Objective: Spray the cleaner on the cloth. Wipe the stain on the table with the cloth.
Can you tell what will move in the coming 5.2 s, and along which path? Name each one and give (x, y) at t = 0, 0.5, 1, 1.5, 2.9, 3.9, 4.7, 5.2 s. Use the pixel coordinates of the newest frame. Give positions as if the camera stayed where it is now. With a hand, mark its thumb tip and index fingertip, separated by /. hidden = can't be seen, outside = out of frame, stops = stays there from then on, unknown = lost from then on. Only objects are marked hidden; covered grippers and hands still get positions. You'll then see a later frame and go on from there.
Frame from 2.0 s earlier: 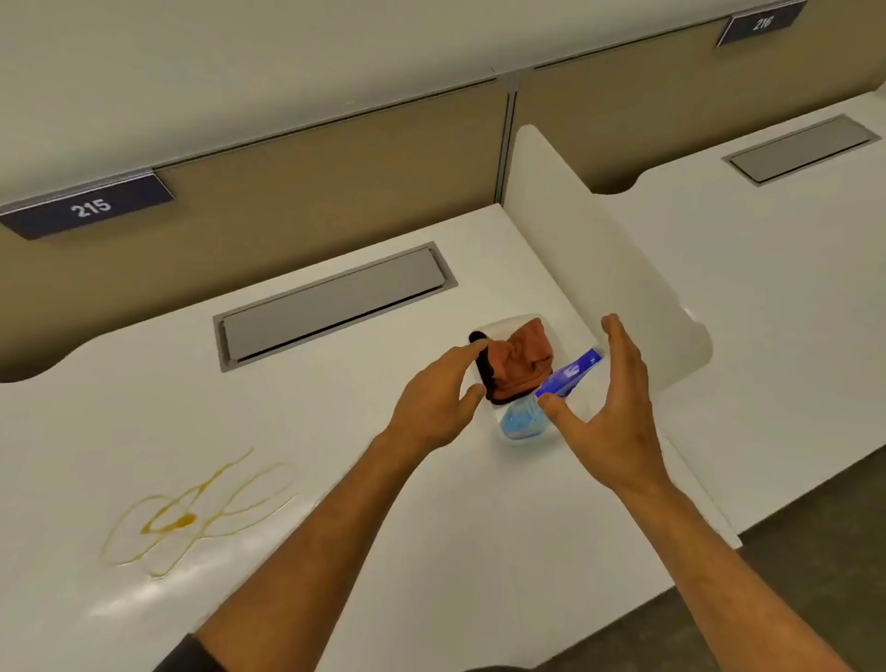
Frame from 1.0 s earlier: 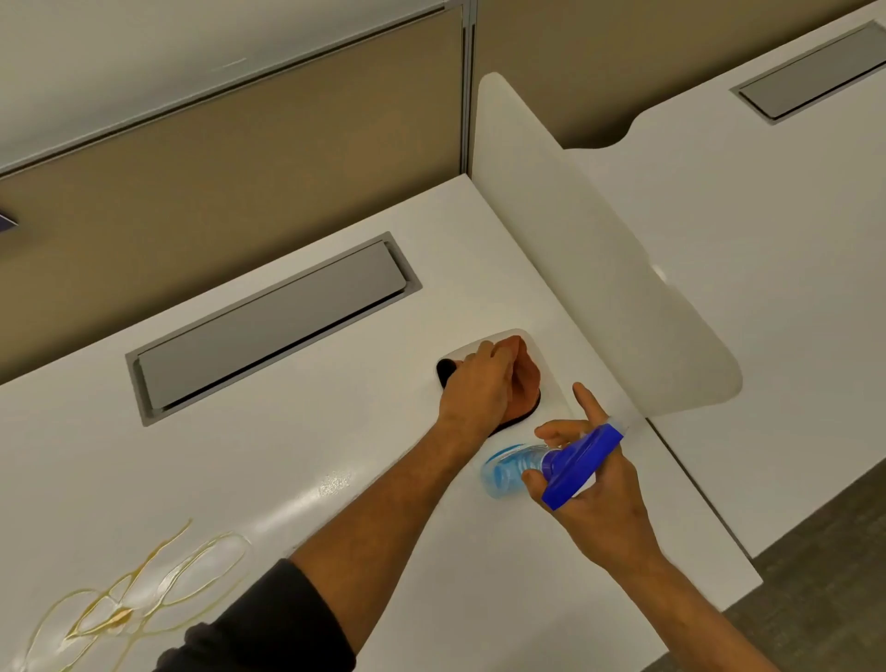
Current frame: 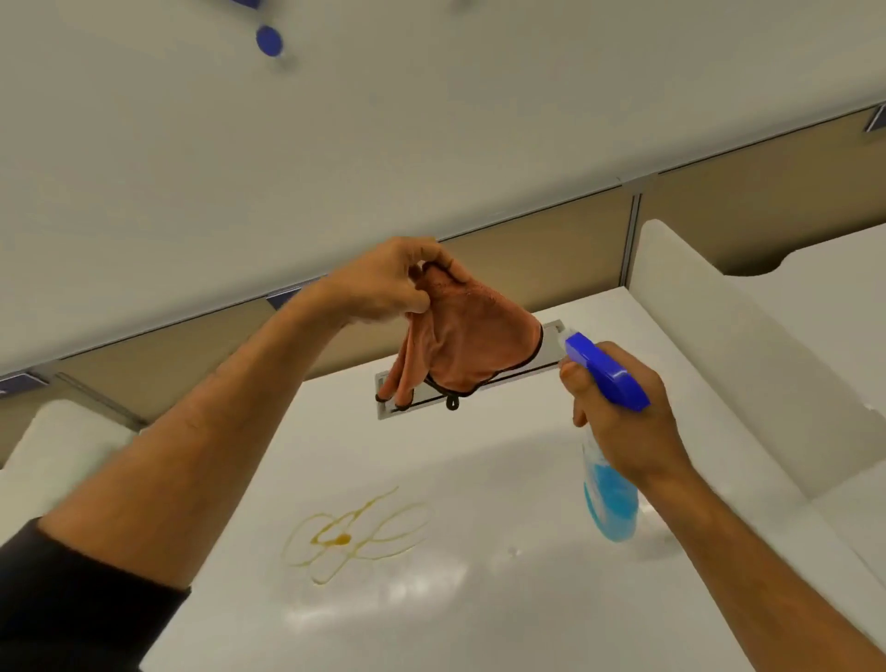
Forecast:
orange cloth with black trim: (461, 337) (266, 385) (220, 401) (235, 415) (328, 476) (336, 479) (403, 534) (287, 547)
spray bottle of blue cleaner: (606, 450) (440, 516) (455, 547) (441, 539) (613, 560) (659, 585) stops
left hand: (413, 300)/(461, 283) (230, 329)/(271, 311) (183, 346)/(226, 324) (198, 354)/(245, 328) (304, 435)/(343, 414) (294, 474)/(318, 461) (260, 574)/(249, 539) (256, 571)/(250, 539)
right hand: (565, 359)/(573, 370) (340, 429)/(358, 440) (355, 466)/(370, 480) (334, 458)/(337, 488) (561, 623)/(594, 508) (401, 477)/(384, 461) (376, 539)/(411, 504) (253, 576)/(278, 528)

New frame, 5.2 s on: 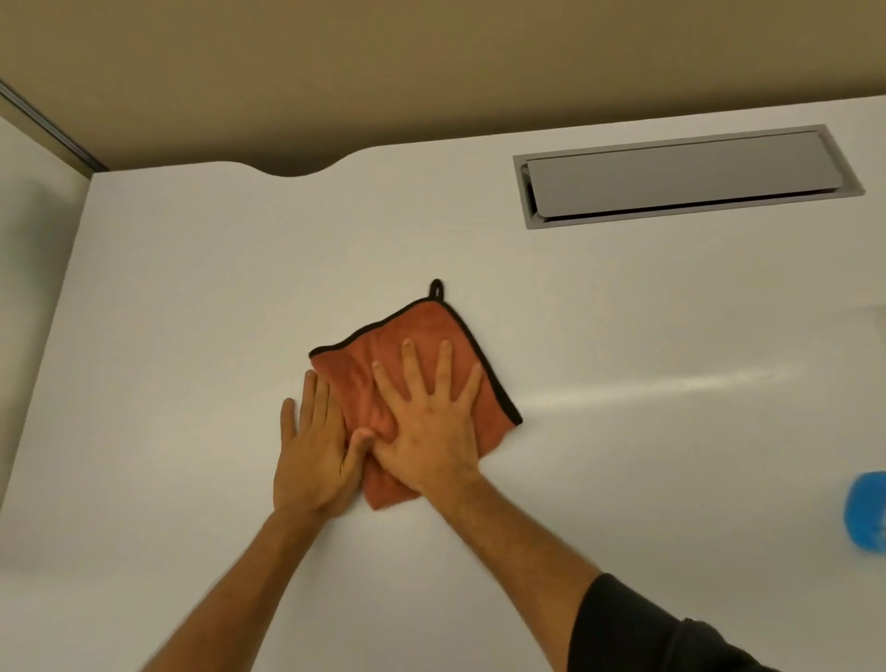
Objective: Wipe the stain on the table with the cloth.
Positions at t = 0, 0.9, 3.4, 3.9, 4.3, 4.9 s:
orange cloth with black trim: (413, 395) (430, 393) (819, 562) (665, 399) (582, 483) (811, 540)
spray bottle of blue cleaner: (869, 513) (869, 513) outside (736, 309) (795, 348) (788, 348)
left hand: (364, 422)/(338, 373) (374, 424)/(338, 373) outside (863, 316)/(832, 231) (881, 361)/(875, 288) (683, 401)/(635, 313)
right hand: (358, 427)/(384, 364) (375, 430)/(407, 357) (741, 540)/(800, 490) (587, 405)/(630, 338) (530, 515)/(561, 431) (742, 577)/(780, 500)

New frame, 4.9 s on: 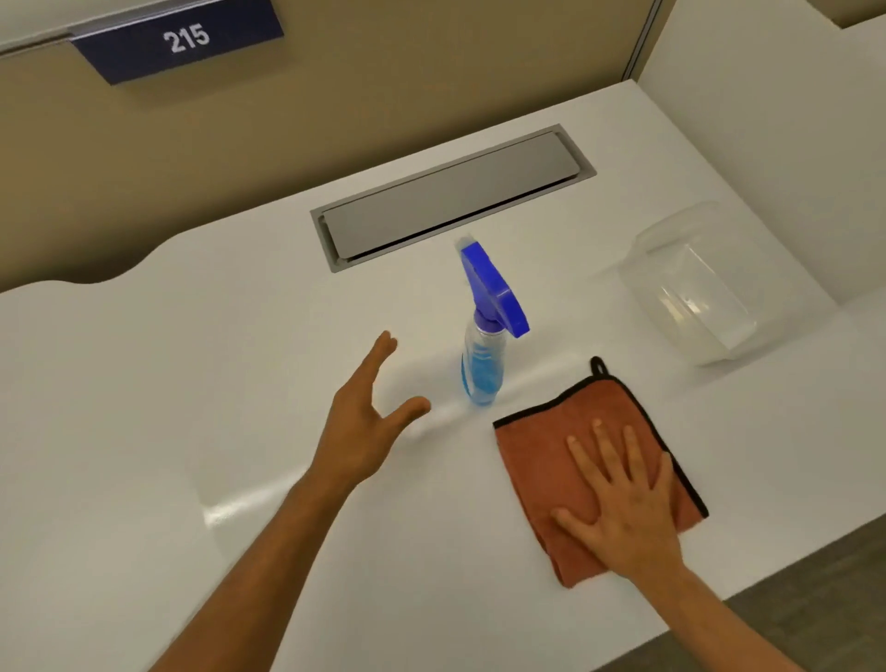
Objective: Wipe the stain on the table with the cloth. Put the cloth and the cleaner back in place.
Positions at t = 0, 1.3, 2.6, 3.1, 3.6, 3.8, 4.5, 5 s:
orange cloth with black trim: (595, 468) (312, 443) (303, 425) (632, 174) (738, 214) (710, 229) (664, 262) (691, 249)
left hand: (426, 398)/(388, 334) (253, 550)/(205, 486) (121, 499)/(95, 361) (473, 137)/outside (676, 207)/(717, 171) (673, 212)/(688, 198) (643, 238)/(648, 239) (658, 250)/(653, 229)
right hand: (552, 517)/(573, 443) (294, 491)/(284, 425) (343, 472)/(347, 384) (864, 9)/outside outside/(843, 127) (814, 172)/(798, 146) (744, 216)/(738, 220) (718, 219)/(707, 195)

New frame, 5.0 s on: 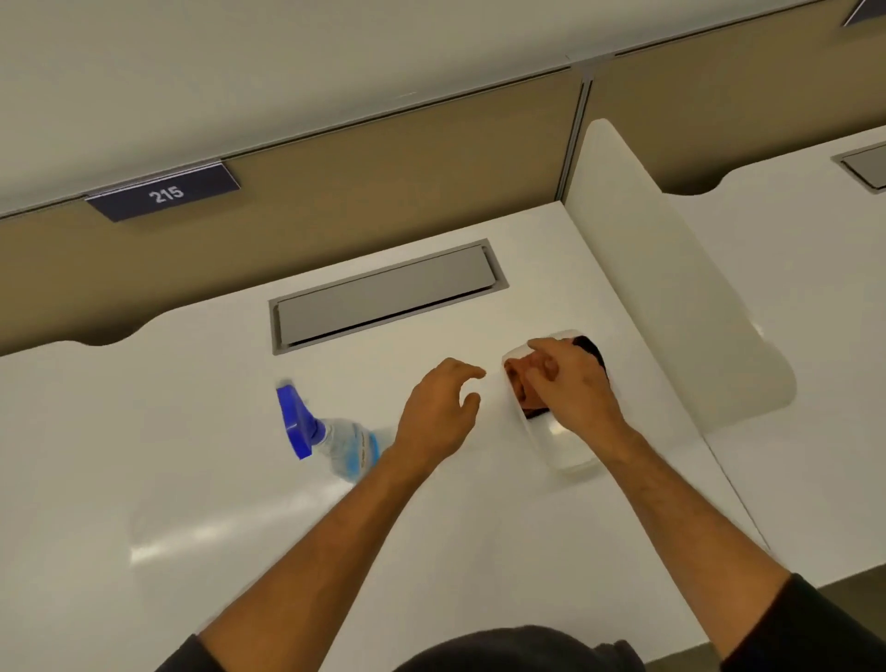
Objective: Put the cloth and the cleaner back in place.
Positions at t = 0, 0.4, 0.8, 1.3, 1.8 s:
spray bottle of blue cleaner: (336, 441) (336, 441) (328, 450) (336, 431) (525, 396)
left hand: (476, 390)/(480, 370) (250, 409)/(240, 368) (332, 486)/(308, 428) (339, 454)/(315, 409) (533, 413)/(514, 364)
right hand: (532, 367)/(532, 344) (349, 450)/(353, 391) (291, 452)/(311, 402) (303, 432)/(320, 395) (525, 378)/(551, 348)

